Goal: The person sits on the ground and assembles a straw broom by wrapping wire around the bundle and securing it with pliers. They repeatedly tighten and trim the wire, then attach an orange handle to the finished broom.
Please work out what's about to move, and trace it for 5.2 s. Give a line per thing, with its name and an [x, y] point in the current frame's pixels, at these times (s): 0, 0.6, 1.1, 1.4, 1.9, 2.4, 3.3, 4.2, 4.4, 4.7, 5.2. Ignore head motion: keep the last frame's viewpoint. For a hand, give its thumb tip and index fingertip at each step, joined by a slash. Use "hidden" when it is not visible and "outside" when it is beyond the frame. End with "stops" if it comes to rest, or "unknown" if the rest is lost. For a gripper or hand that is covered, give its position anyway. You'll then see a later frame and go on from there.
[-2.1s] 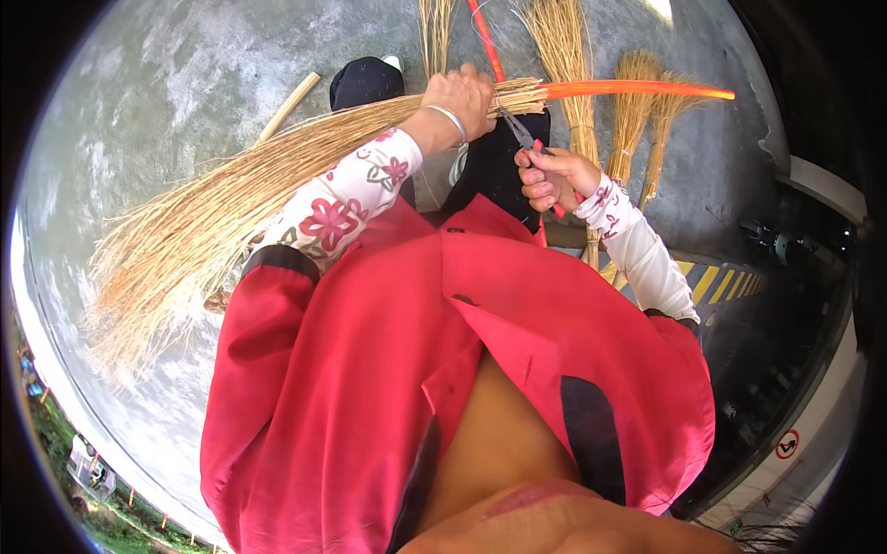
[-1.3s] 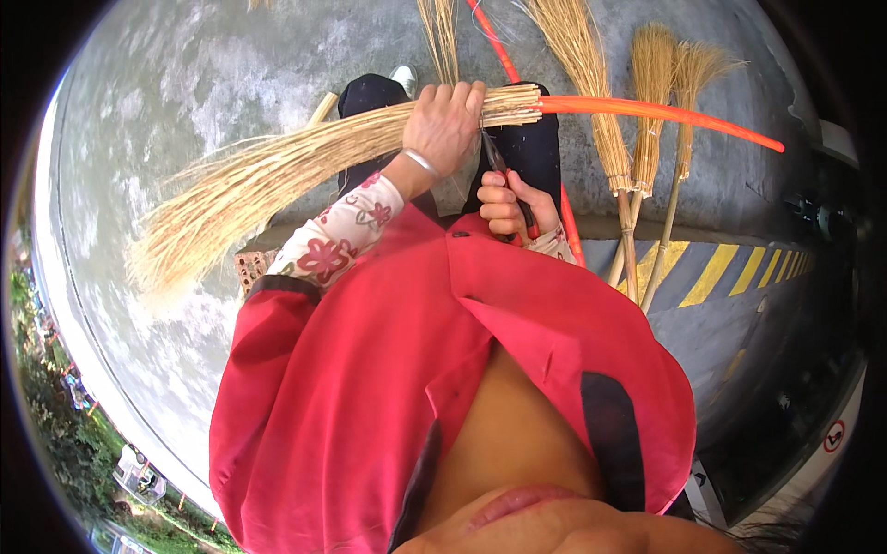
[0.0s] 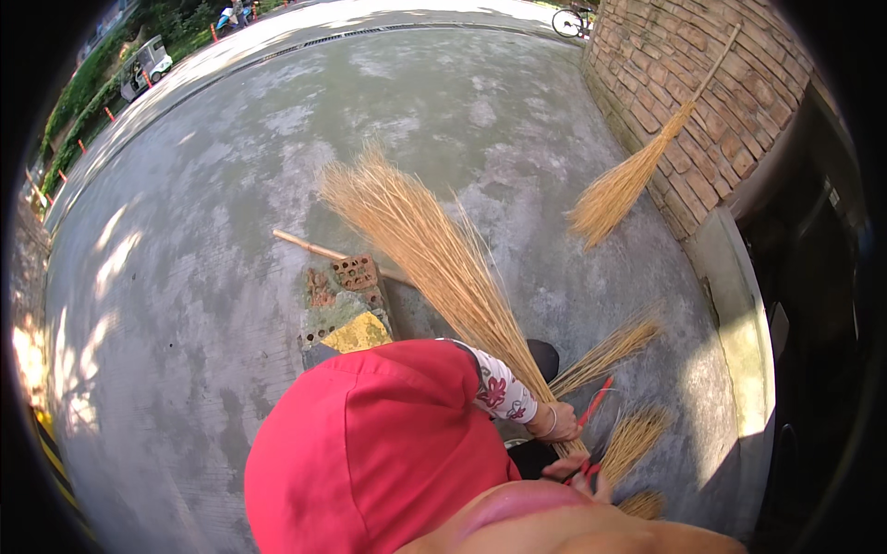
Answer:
straw broom with orange handle: [502, 346] [516, 381] [524, 395] [524, 397] [526, 395] [520, 396] [506, 390] [524, 384] [521, 385] [514, 386] [532, 377]
red and black needle-nose pliers: [588, 468] [587, 452] [538, 477] [540, 464] [530, 470] [525, 473] [508, 477] [536, 466] [540, 462] [538, 461] [523, 468]
left hand: [558, 438]/[566, 428] [536, 437]/[555, 424] [539, 435]/[543, 432] [541, 434]/[543, 428] [542, 437]/[549, 428] [546, 435]/[553, 432] [515, 430]/[532, 436] [530, 417]/[537, 419] [530, 417]/[535, 418] [522, 419]/[529, 419] [533, 418]/[547, 426]
right hand: [581, 464]/[574, 447] [574, 462]/[585, 445] [526, 487]/[550, 479] [529, 476]/[550, 469] [514, 465]/[516, 470] [525, 473]/[516, 479] [512, 481]/[505, 490] [525, 481]/[541, 471] [533, 478]/[543, 476] [534, 476]/[544, 476] [509, 467]/[509, 479]

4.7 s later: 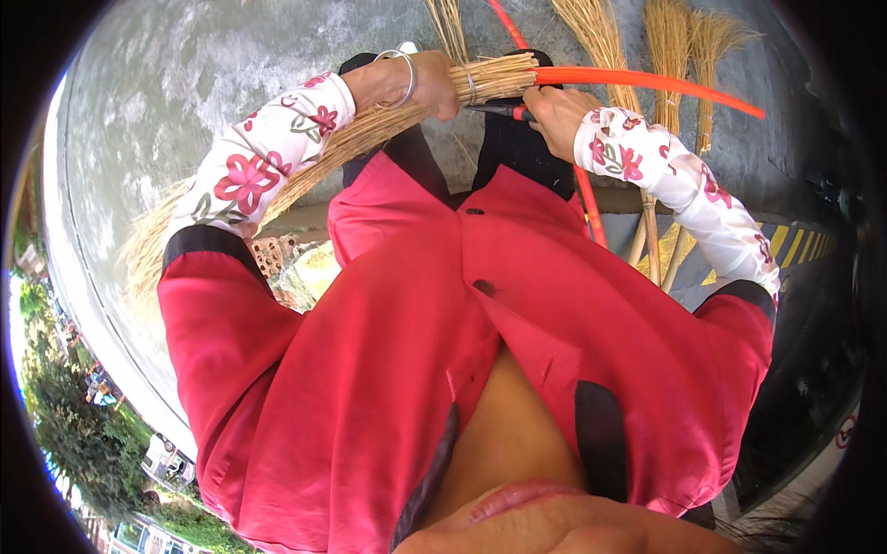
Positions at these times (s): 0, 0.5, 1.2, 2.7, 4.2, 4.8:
straw broom with orange handle: [391, 116] [386, 87] [387, 73] [429, 48] [431, 128] [434, 140]
red and black needle-nose pliers: [517, 111] [517, 135] [502, 145] [580, 86] [523, 93] [546, 132]
left hand: [441, 116]/[451, 100] [447, 99]/[471, 78] [436, 96]/[471, 61] [513, 54]/[518, 43] [496, 123]/[491, 120] [485, 124]/[491, 122]
right hand: [537, 124]/[544, 111] [508, 152]/[525, 159] [513, 148]/[523, 170] [579, 101]/[583, 67] [504, 109]/[517, 100] [557, 145]/[551, 115]

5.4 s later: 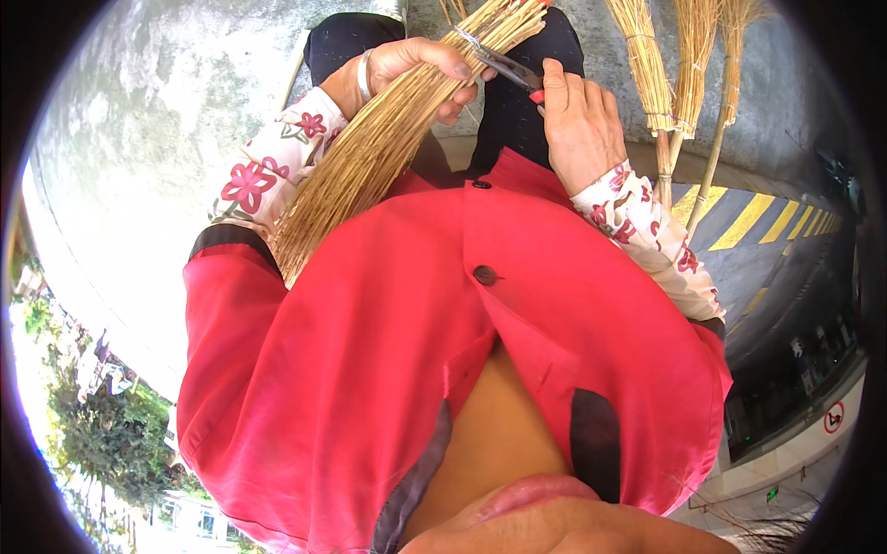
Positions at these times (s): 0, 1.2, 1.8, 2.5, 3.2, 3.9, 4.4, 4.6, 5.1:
straw broom with orange handle: [413, 100] [457, 112] [444, 108] [444, 84] [407, 83] [478, 101] [471, 118] [471, 119] [444, 70]
red and black needle-nose pliers: [536, 89] [566, 74] [559, 93] [556, 98] [546, 148] [640, 126] [584, 151] [587, 159] [592, 149]
left hand: [468, 79]/[487, 78] [523, 59]/[529, 69] [504, 72]/[505, 79] [510, 60]/[496, 47] [475, 74]/[487, 41] [548, 98]/[557, 95] [540, 113]/[535, 108] [546, 118]/[537, 103] [498, 73]/[504, 37]
right hand: [551, 102]/[551, 61] [556, 87]/[563, 64] [541, 110]/[540, 112] [538, 101]/[540, 118] [558, 145]/[557, 179] [614, 129]/[615, 107] [567, 170]/[555, 136] [577, 187]/[553, 156] [593, 186]/[571, 143]

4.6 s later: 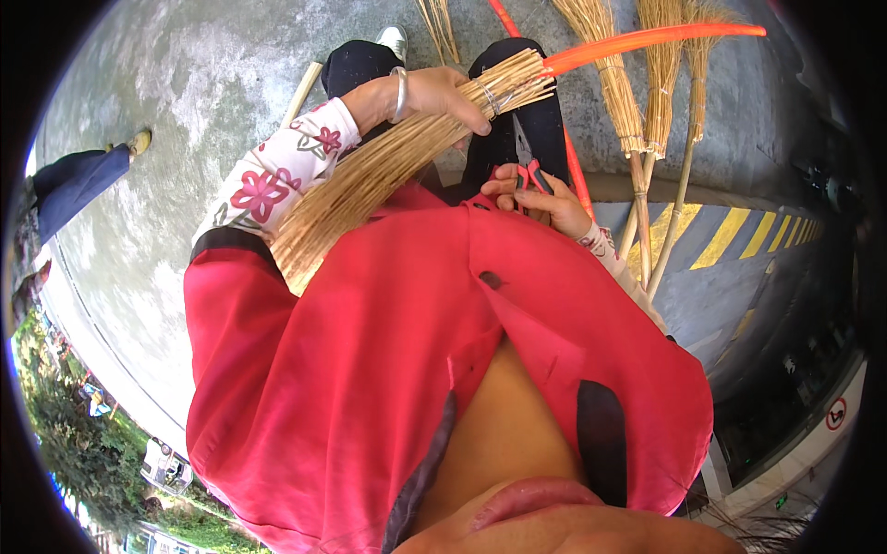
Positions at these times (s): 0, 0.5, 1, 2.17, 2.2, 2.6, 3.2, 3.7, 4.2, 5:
straw broom with orange handle: [419, 138] [399, 98] [369, 94] [329, 85] [321, 90] [294, 155] [327, 87] [343, 64] [359, 53] [457, 172]
red and black needle-nose pliers: [528, 168] [535, 161] [637, 95] [513, 134] [515, 139] [451, 171] [590, 132] [575, 180] [548, 206] [655, 224]
left hand: [486, 132]/[480, 122] [447, 98]/[452, 65] [453, 110]/[464, 87] [415, 93]/[411, 81] [408, 98]/[404, 87] [361, 151]/[360, 137] [391, 93]/[401, 66] [438, 102]/[439, 84] [360, 81]/[396, 59] [444, 174]/[451, 158]
right hand: [519, 194]/[497, 170] [539, 196]/[515, 157] [620, 97]/[627, 74] [512, 160]/[500, 140] [515, 170]/[501, 150] [441, 162]/[430, 154] [577, 167]/[569, 121] [556, 216]/[550, 162] [538, 228]/[537, 174] [648, 232]/[641, 201]

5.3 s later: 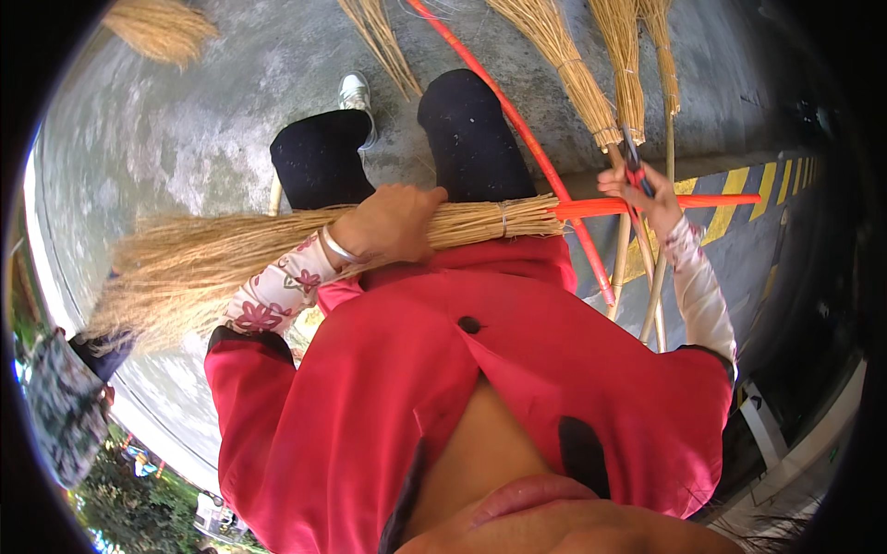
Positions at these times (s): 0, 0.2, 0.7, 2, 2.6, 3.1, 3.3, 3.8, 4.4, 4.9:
straw broom with orange handle: [437, 226] [445, 217] [400, 181] stops
red and black needle-nose pliers: [635, 172] [572, 108] [518, 80] [442, 16] [567, 56] [506, 43] [505, 41] [522, 47] outside outside
thin piece of metal wire: hidden hidden hidden [403, 32] [490, 75] [436, 81] [438, 67] [444, 81] [421, 49] [370, 1]
left hand: [425, 244]/[435, 204] [426, 249]/[454, 196] [432, 143]/[429, 126] [377, 29]/[386, 25] [279, 55]/[300, 43] [424, 100]/[429, 63] [417, 91]/[429, 80] [410, 94]/[423, 80] [395, 57]/[423, 83] outside/[422, 12]
right hand: [622, 187]/[616, 164] [561, 119]/[551, 107] [504, 86]/[515, 79] [431, 34]/[425, 40] [537, 49]/[524, 59] [482, 43]/[472, 50] [483, 44]/[469, 43] [466, 56]/[457, 43] [435, 10]/outside outside

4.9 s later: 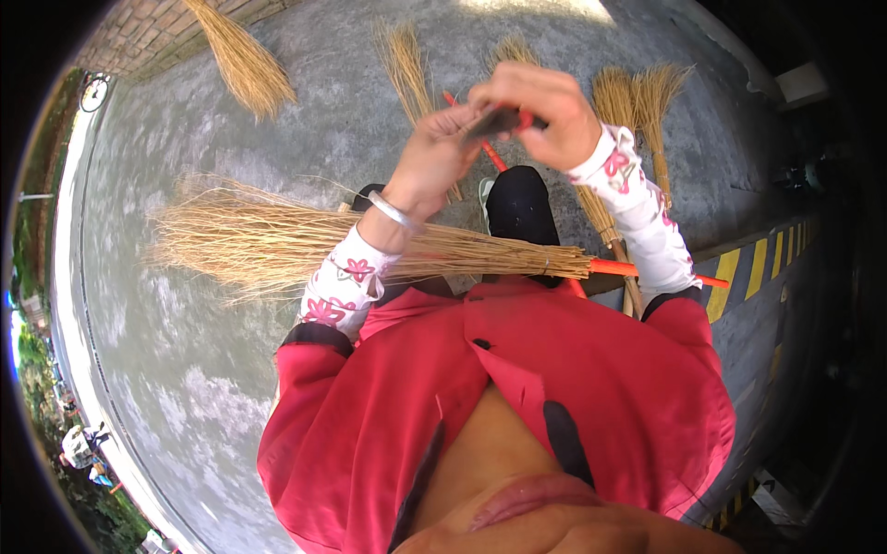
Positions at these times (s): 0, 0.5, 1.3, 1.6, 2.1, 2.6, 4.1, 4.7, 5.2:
red and black needle-nose pliers: [507, 120] [528, 71] [510, 127] [519, 156] [548, 250] [547, 206] [532, 192] [478, 205] [516, 186]
thin piece of metal wire: [480, 122] [483, 105] [455, 98] [464, 114] [480, 213] [479, 201] [451, 212] [425, 191] [460, 180]
left hand: [488, 120]/[503, 134] [470, 110]/[490, 121] [437, 106]/[452, 121] [454, 120]/[463, 124] [439, 219]/[467, 202] [459, 211]/[463, 213] [428, 273]/[434, 230] [409, 189]/[401, 184] [474, 187]/[474, 207]
right hand: [494, 114]/[478, 95] [498, 75]/[487, 75] [492, 144]/[485, 120] [503, 174]/[508, 183] [557, 264]/[580, 274] [548, 215]/[554, 205] [515, 201]/[521, 204] [480, 214]/[481, 200] [526, 190]/[522, 177]

